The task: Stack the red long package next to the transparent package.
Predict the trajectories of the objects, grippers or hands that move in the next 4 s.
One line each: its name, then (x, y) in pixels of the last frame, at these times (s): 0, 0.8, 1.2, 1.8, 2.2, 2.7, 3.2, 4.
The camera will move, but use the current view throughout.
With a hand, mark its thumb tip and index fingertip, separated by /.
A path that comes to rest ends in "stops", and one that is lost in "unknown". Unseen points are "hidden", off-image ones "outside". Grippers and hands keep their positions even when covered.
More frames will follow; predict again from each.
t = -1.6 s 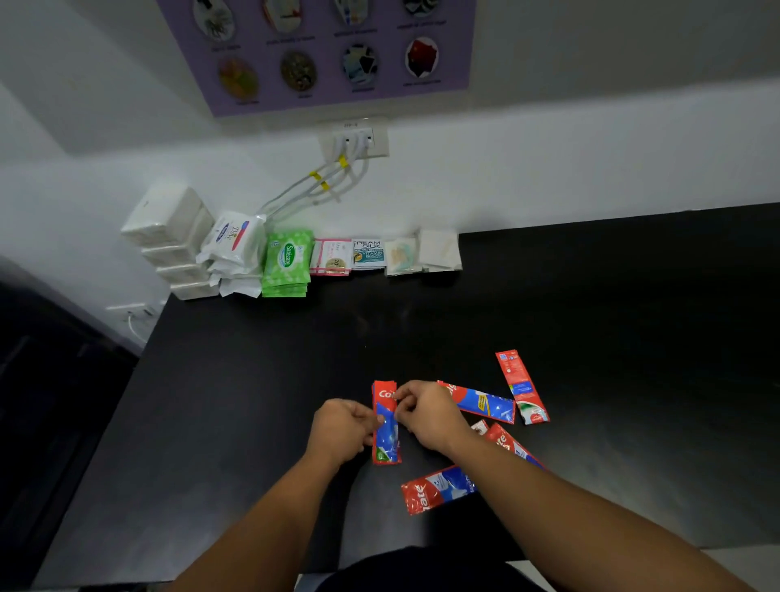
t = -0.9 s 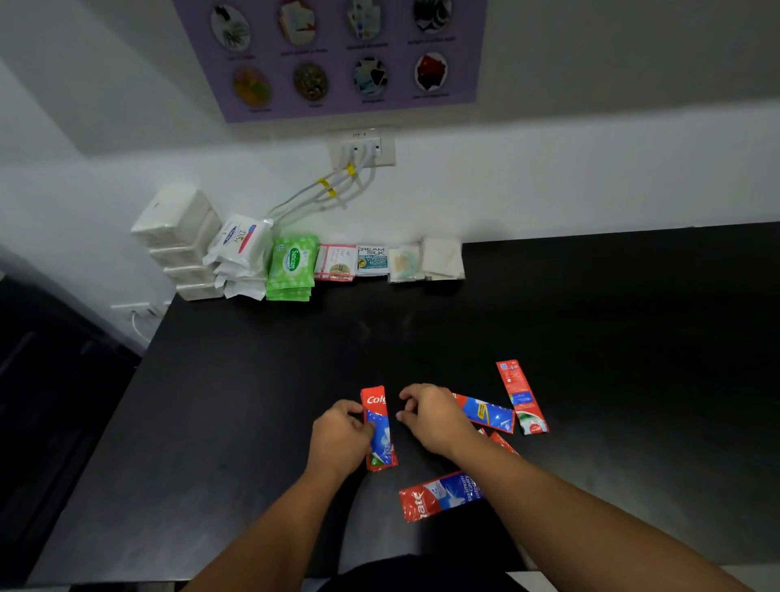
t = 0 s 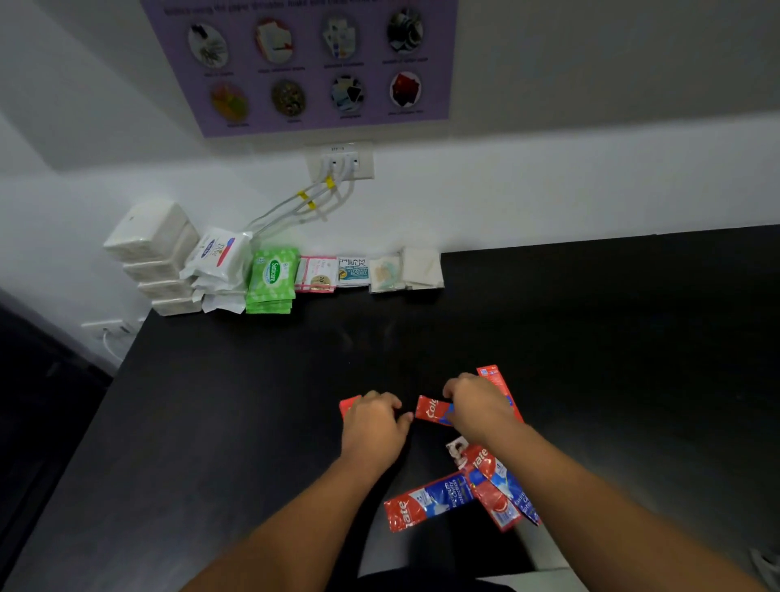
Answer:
red and blue toothpaste sachet: (350, 408) (365, 450) (365, 450) hidden hidden hidden hidden hidden
red and blue toothpaste sachet: (444, 413) (372, 392) (347, 429) (355, 435) (356, 442) (365, 449) (365, 449) hidden
red and blue toothpaste sachet: (430, 500) (430, 500) (430, 500) (430, 500) (430, 500) (425, 502) (388, 437) (352, 433)
left hand: (410, 411)/(399, 398) (367, 398)/(371, 401) (342, 428)/(345, 434) (349, 441)/(349, 433) (348, 436)/(346, 422) (419, 510)/(407, 476) (370, 431)/(371, 413) (354, 437)/(343, 429)
right hand: (455, 416)/(445, 389) (381, 385)/(382, 388) (372, 432)/(371, 426) (368, 433)/(362, 415) (376, 424)/(369, 401) (432, 500)/(416, 473) (395, 436)/(391, 438) (360, 431)/(363, 418)

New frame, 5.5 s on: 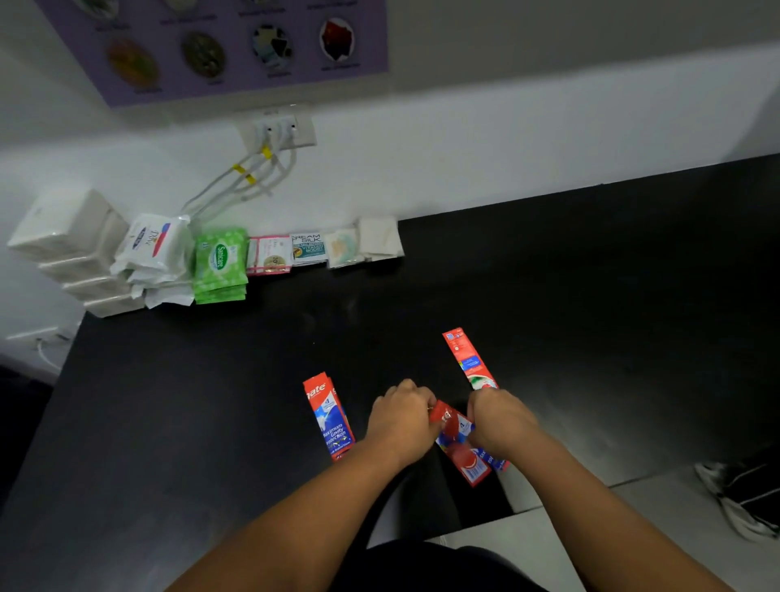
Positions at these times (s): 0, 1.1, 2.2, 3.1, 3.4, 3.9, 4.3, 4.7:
red and blue toothpaste sachet: (467, 435) (323, 413) (323, 420) (324, 417) (324, 417) (324, 417) (324, 417) hidden
red toothpaste sachet with family picture: (467, 460) (467, 460) (467, 460) (448, 439) (437, 428) (333, 391) (323, 415) (330, 417)
left hand: (443, 418)/(435, 395) (324, 409)/(317, 413) (315, 404)/(316, 401) (433, 417)/(421, 397) (422, 398)/(417, 401) (324, 393)/(324, 394) (312, 414)/(311, 416) (316, 405)/(307, 405)
right hand: (469, 439)/(474, 414) (333, 407)/(336, 406) (329, 414)/(332, 402) (446, 443)/(454, 421) (435, 430)/(442, 425) (340, 410)/(340, 404) (338, 404)/(341, 383) (334, 407)/(334, 382)

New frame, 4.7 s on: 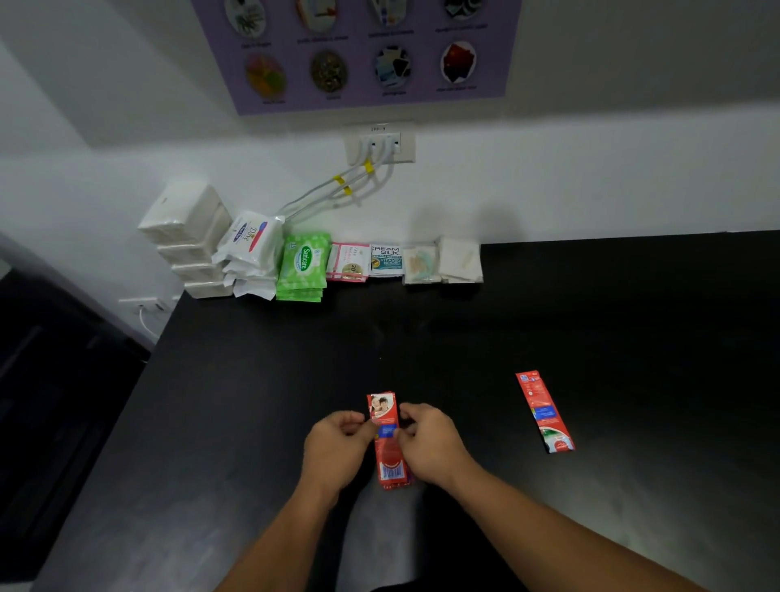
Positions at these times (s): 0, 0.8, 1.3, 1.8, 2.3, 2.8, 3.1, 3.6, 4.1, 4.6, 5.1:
red and blue toothpaste sachet: (545, 411) (545, 411) (542, 411) (511, 404) (392, 421) (386, 440) (385, 441) (386, 439) (382, 433) stops
left hand: (378, 425)/(368, 422) (379, 401)/(365, 380) (518, 410)/(508, 379) (518, 388)/(513, 405) (384, 403)/(385, 407) (377, 423)/(371, 432) (370, 432)/(368, 429) (369, 441)/(375, 450) (357, 405)/(367, 374) (361, 405)/(373, 385) (362, 419)/(364, 385)
right hand: (395, 431)/(397, 403) (419, 413)/(420, 387) (549, 422)/(570, 405) (517, 437)/(516, 433) (405, 436)/(402, 436) (402, 450)/(401, 451) (401, 442)/(402, 431) (394, 436)/(395, 424) (360, 454)/(383, 435) (376, 451)/(394, 427) (387, 450)/(402, 428)

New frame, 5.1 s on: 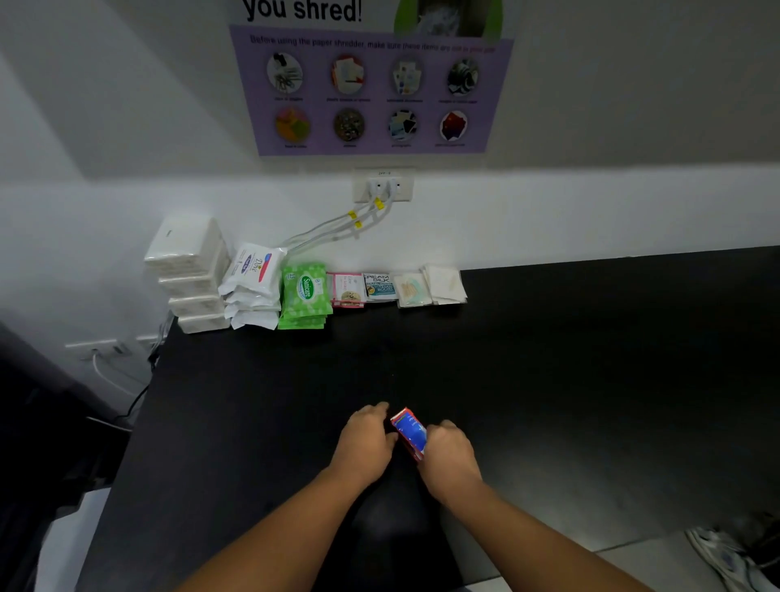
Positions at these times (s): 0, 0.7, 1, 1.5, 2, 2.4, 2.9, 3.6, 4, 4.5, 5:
red and blue toothpaste sachet: (413, 438) (423, 441) (440, 420) (490, 357) (483, 299) (489, 299) (480, 300) (479, 297) (480, 298) (480, 297) (494, 308)
left hand: (394, 430)/(388, 399) (422, 443)/(427, 442) (446, 424)/(446, 423) (494, 362)/(492, 354) (480, 304)/(481, 300) (499, 330)/(482, 301) (493, 326)/(473, 308) (492, 321)/(469, 298) (492, 322)/(472, 300) (489, 317)/(468, 292) (503, 329)/(502, 313)
right hand: (420, 455)/(427, 434) (434, 443)/(432, 451) (442, 430)/(444, 435) (489, 365)/(492, 369) (483, 306)/(485, 311) (495, 292)/(484, 287) (480, 296)/(481, 289) (481, 297)/(480, 299) (482, 296)/(482, 295) (481, 296)/(477, 295) (493, 312)/(489, 308)

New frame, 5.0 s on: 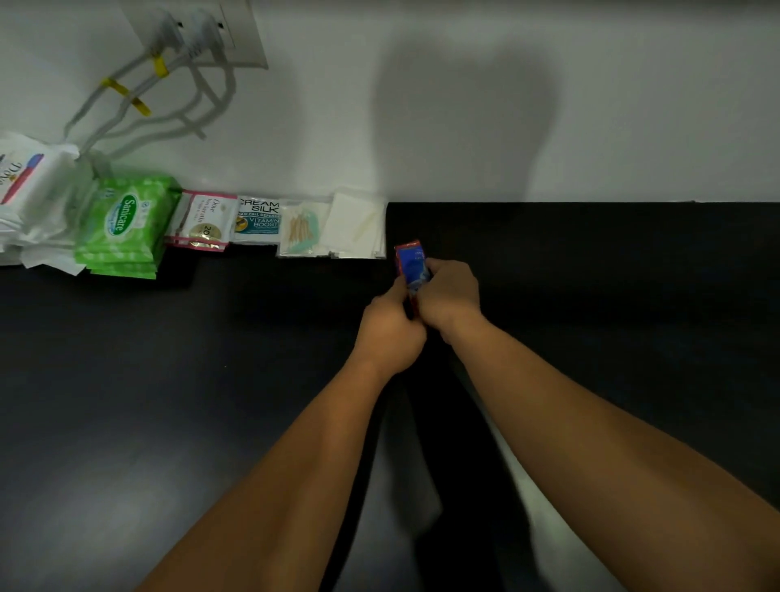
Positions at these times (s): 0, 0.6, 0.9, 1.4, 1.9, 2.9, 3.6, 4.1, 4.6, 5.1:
red and blue toothpaste sachet: hidden hidden hidden hidden (433, 325) (420, 311) hidden hidden hidden hidden
red and blue toothpaste sachet: hidden hidden hidden hidden (405, 338) (395, 313) (417, 309) (423, 311) (426, 310) (429, 292)
red and blue toothpaste sachet: (414, 276) (423, 304) (424, 310) (428, 313) (383, 358) (378, 338) (387, 313) (397, 311) (398, 311) (403, 287)
left hand: (416, 314)/(425, 287) (427, 302)/(407, 273) (430, 312)/(415, 279) (442, 278)/(422, 248) (444, 290)/(423, 258) (388, 324)/(353, 306) (382, 299)/(377, 302) (387, 291)/(370, 312) (400, 362)/(392, 302) (408, 331)/(397, 287)
right hand: (412, 282)/(411, 274) (428, 295)/(416, 272) (445, 302)/(441, 271) (431, 364)/(455, 312) (429, 352)/(446, 307) (423, 318)/(438, 311) (426, 312)/(441, 308) (426, 310)/(441, 299) (428, 355)/(428, 306) (429, 338)/(430, 302)

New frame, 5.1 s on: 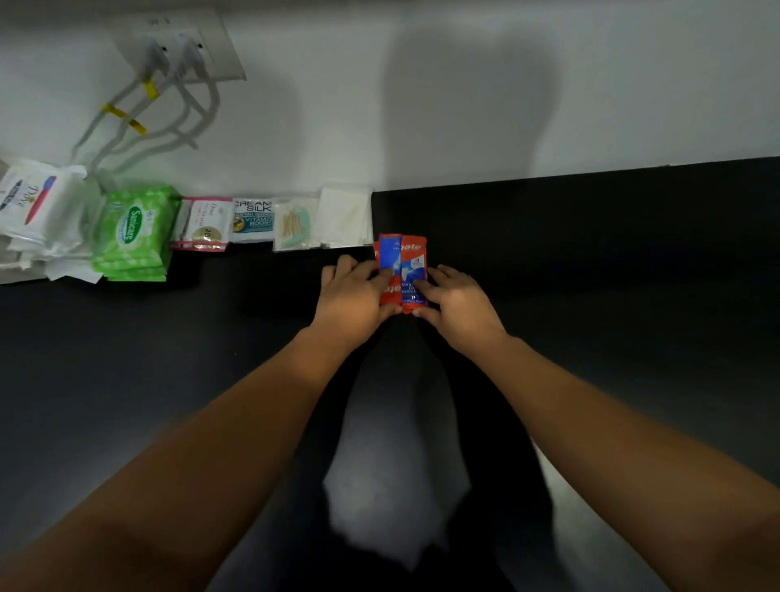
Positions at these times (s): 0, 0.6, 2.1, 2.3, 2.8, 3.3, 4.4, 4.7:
red and blue toothpaste sachet: (414, 272) (407, 226) (406, 214) (405, 212) (405, 204) (415, 220) (442, 248) (446, 245)
red and blue toothpaste sachet: (390, 270) (385, 225) (384, 216) (384, 214) (383, 199) (397, 218) (421, 252) (424, 252)
transparent package with white tissue: (345, 216) (345, 216) (345, 216) (345, 216) (346, 207) (357, 214) (372, 221) (372, 221)
left hand: (397, 310)/(385, 270) (393, 256)/(380, 218) (373, 272)/(365, 253) (392, 255)/(386, 232) (389, 220)/(380, 215) (405, 238)/(396, 238) (434, 284)/(427, 241) (432, 284)/(426, 244)
right hand: (417, 314)/(417, 281) (411, 258)/(410, 225) (401, 255)/(418, 219) (414, 230)/(421, 210) (401, 230)/(399, 213) (412, 248)/(421, 226) (445, 287)/(440, 245) (443, 283)/(444, 248)

